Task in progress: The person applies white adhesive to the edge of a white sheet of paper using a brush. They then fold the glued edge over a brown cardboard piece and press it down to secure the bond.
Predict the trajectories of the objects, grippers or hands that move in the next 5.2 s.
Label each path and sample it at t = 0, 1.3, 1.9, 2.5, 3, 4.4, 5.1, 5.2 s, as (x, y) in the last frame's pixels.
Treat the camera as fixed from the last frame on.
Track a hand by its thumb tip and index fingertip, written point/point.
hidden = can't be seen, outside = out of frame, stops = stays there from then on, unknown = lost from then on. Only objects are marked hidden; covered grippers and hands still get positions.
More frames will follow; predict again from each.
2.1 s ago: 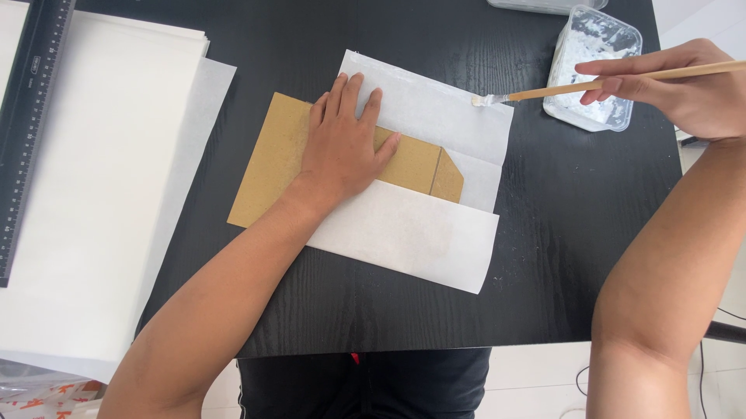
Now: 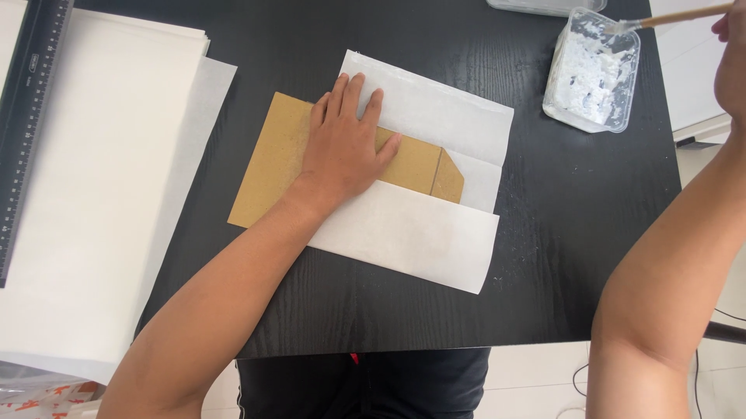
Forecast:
wooden-handled glue brush: (702, 13) (675, 27) (677, 24) outside (496, 27) outside outside (355, 1)
right hand: (735, 8)/(717, 33) (691, 18)/(689, 21) (682, 23)/(668, 21) outside (451, 26)/(446, 31) outside outside outside

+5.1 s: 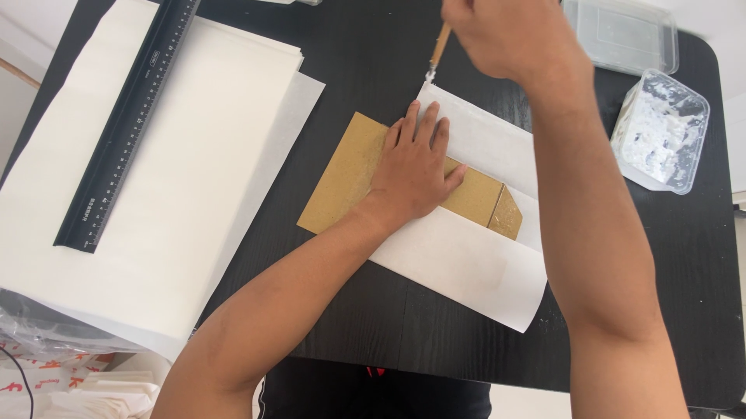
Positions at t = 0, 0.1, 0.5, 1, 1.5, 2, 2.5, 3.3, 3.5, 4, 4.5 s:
wooden-handled glue brush: (445, 30) (457, 44) (480, 37) outside (736, 102) outside (741, 116) outside outside (741, 103) (741, 102)
right hand: (488, 12)/(487, 24) (481, 6)/(497, 16) (532, 16)/(526, 25) outside outside/(744, 95) outside outside/(741, 112) outside/(744, 114) outside outside/(724, 112) outside/(732, 102)

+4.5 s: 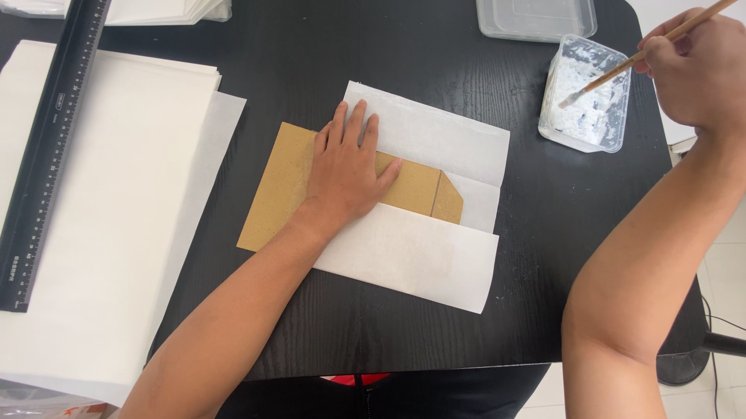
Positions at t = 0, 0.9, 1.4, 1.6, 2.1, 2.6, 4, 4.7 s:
wooden-handled glue brush: (647, 52) (659, 56) (517, 15) (479, 24) (463, 37) (458, 38) (456, 47) (438, 45)
right hand: (654, 44)/(639, 54) (671, 36)/(661, 46) outside outside/(493, 15) (431, 39)/(435, 48) (436, 36)/(439, 49) (465, 34)/(457, 45) (427, 43)/(429, 52)

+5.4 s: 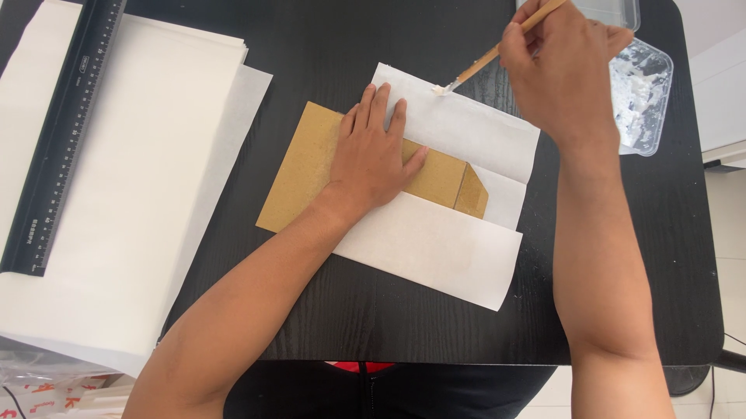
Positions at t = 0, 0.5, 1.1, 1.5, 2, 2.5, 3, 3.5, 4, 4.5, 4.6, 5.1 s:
wooden-handled glue brush: (513, 37) (476, 28) (486, 38) (527, 42) (460, 34) (468, 32) (526, 42) (557, 44) (570, 57) (625, 71) (650, 69) (684, 60)
right hand: (522, 31)/(516, 52) (472, 41)/(471, 62) (500, 28)/(485, 53) (546, 35)/(537, 58) (465, 33)/(459, 53) (474, 24)/(463, 40) (534, 35)/(527, 60) (570, 32)/(556, 65) (584, 54)/(568, 88) (651, 56)/(631, 95) (700, 42)/(677, 72) (705, 50)/(690, 57)

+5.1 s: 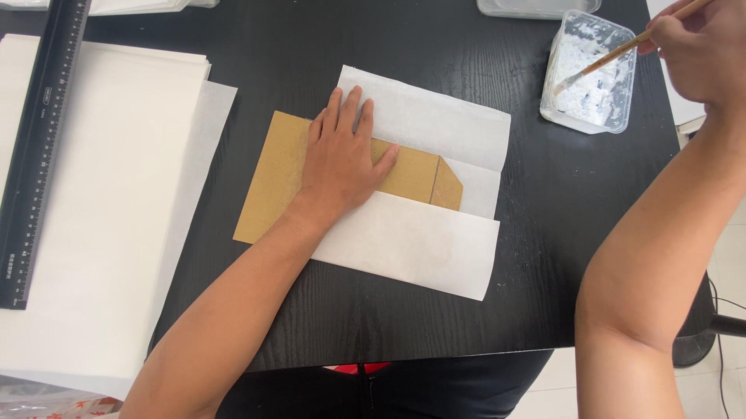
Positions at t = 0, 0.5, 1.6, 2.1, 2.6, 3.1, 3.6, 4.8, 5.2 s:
wooden-handled glue brush: (647, 35) (649, 33) (644, 28) (668, 21) (673, 19) (640, 91) (640, 94) (651, 99) (621, 105)
right hand: (666, 24)/(653, 32) (662, 17)/(651, 31) (665, 16)/(651, 22) (709, 3)/(683, 16) (733, 27)/(696, 32) (655, 79)/(647, 87) (627, 88)/(620, 94) (654, 94)/(657, 93) (577, 98)/(580, 100)

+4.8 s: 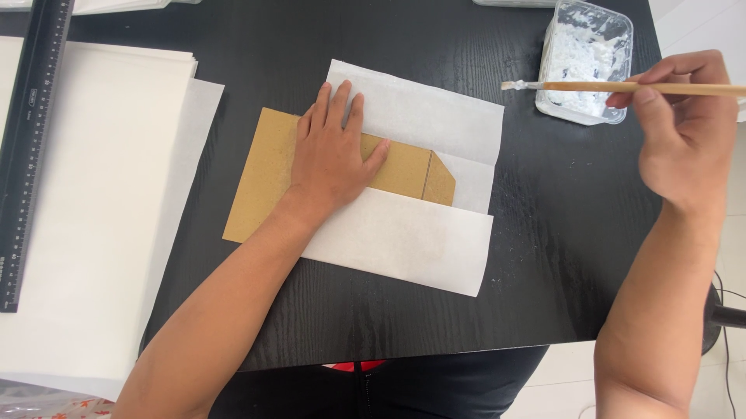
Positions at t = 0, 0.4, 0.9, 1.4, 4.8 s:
wooden-handled glue brush: (641, 87) (609, 94) (626, 90) (711, 75) hidden
right hand: (644, 82)/(647, 81) (564, 88)/(567, 90) (592, 85)/(595, 84) (678, 70)/(682, 65) unknown

